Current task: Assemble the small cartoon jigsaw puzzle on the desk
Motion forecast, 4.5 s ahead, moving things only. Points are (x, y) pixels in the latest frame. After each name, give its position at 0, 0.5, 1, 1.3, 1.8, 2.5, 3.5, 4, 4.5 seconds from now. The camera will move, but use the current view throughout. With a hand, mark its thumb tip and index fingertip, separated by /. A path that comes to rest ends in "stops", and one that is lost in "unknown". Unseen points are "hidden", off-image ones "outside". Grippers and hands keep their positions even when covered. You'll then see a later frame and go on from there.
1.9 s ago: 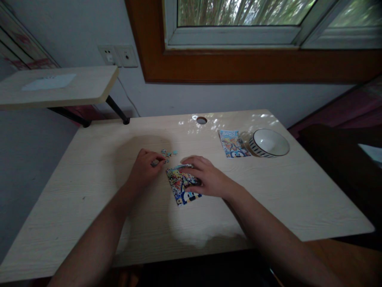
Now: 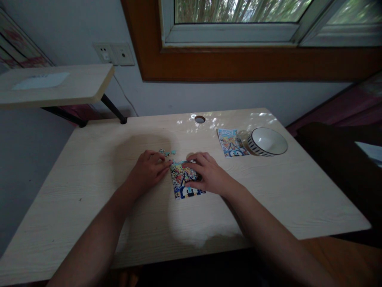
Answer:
right hand: (186, 186)/(182, 166) (186, 187)/(182, 167) (190, 170)/(185, 160) (194, 156)/(188, 154) (176, 154)/(173, 152) (175, 154)/(174, 154) (173, 156)/(173, 156) stops

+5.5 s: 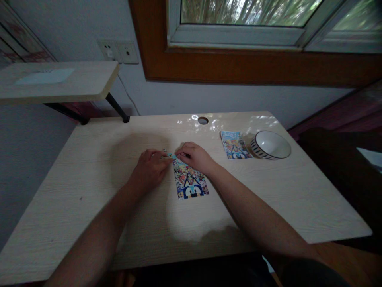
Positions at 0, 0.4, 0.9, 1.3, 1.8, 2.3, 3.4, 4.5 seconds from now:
left hand: (165, 166)/(172, 160) (167, 168)/(175, 162) (172, 172)/(176, 163) (172, 171)/(176, 163) (170, 169)/(176, 160) (145, 151)/(149, 147) (163, 163)/(166, 155) (163, 162)/(167, 156)
right hand: (178, 156)/(175, 156) (183, 147)/(178, 144) (189, 142)/(185, 138) (189, 142)/(185, 138) (189, 142)/(185, 137) (189, 142)/(185, 138) (195, 135)/(189, 135) (177, 157)/(170, 152)

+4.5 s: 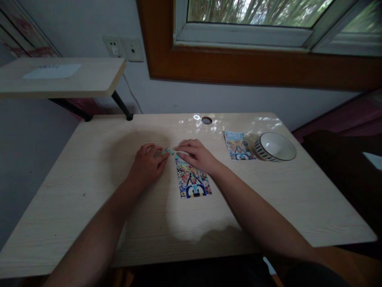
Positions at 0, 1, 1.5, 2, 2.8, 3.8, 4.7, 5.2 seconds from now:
small light blue puzzle piece: (173, 152) (174, 151) (174, 150) (181, 147) (185, 148) (197, 148) (200, 148) (200, 148)
small blue and white puzzle piece: (153, 153) (153, 153) (153, 153) (153, 153) (153, 153) (154, 151) (157, 153) (170, 155)
left hand: (166, 160)/(170, 154) (171, 168)/(176, 166) (176, 177)/(184, 175) (175, 177)/(183, 174) (175, 177)/(184, 175) (152, 152)/(153, 148) (157, 154)/(156, 153) (170, 156)/(167, 156)
right hand: (180, 156)/(174, 151) (178, 158)/(173, 152) (178, 159)/(172, 154) (184, 154)/(179, 147) (187, 156)/(183, 147) (200, 148)/(197, 147) (207, 145)/(202, 144) (206, 145)/(202, 145)

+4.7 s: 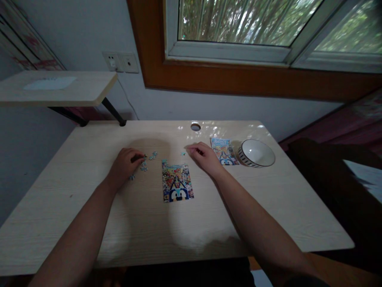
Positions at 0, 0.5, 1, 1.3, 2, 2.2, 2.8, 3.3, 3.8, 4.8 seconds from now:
small blue and white puzzle piece: (145, 158) (156, 159) (177, 158) (181, 159) (185, 160) (187, 159) (186, 164) stops
left hand: (145, 158)/(144, 157) (155, 160)/(153, 161) (175, 159)/(175, 159) (179, 159)/(178, 160) (175, 157)/(175, 158) (175, 163)/(176, 163) (179, 172)/(183, 169) (180, 171)/(184, 166) stops
right hand: (191, 150)/(187, 149) (190, 151)/(187, 151) (183, 162)/(180, 158) (182, 162)/(180, 159) (184, 162)/(182, 159) (186, 161)/(184, 159) (188, 163)/(186, 163) (188, 162)/(187, 162) (190, 157)/(185, 156) (186, 157)/(182, 155)

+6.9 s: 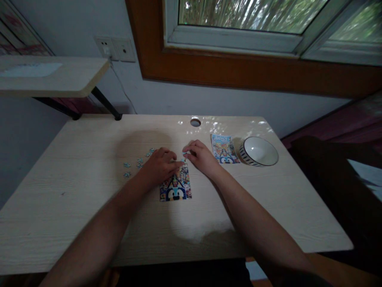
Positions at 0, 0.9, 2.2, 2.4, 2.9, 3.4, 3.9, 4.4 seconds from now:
left hand: (178, 169)/(183, 164) (178, 169)/(183, 165) (178, 169)/(183, 165) (178, 169)/(183, 165) (178, 169)/(183, 164) (164, 152)/(167, 145) (158, 175)/(163, 159) (167, 201)/(173, 178)
right hand: (185, 154)/(182, 152) (186, 151)/(185, 152) (184, 155)/(183, 154) (184, 154)/(183, 155) (186, 155)/(183, 155) (184, 164)/(183, 154) (186, 174)/(184, 156) (184, 170)/(185, 156)

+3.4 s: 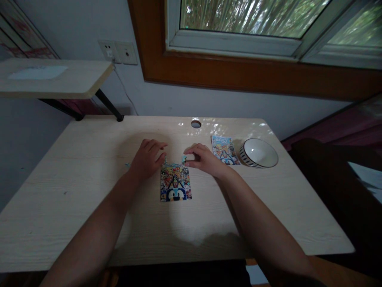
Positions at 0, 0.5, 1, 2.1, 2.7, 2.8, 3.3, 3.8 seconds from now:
left hand: (165, 153)/(168, 146) (159, 175)/(164, 160) (167, 201)/(174, 179) (167, 200)/(178, 188) (168, 193)/(170, 174) (168, 193)/(171, 174) (165, 191)/(172, 179) (164, 195)/(175, 189)
right hand: (185, 165)/(184, 155) (186, 175)/(185, 157) (185, 171)/(186, 157) (182, 169)/(185, 157) stops

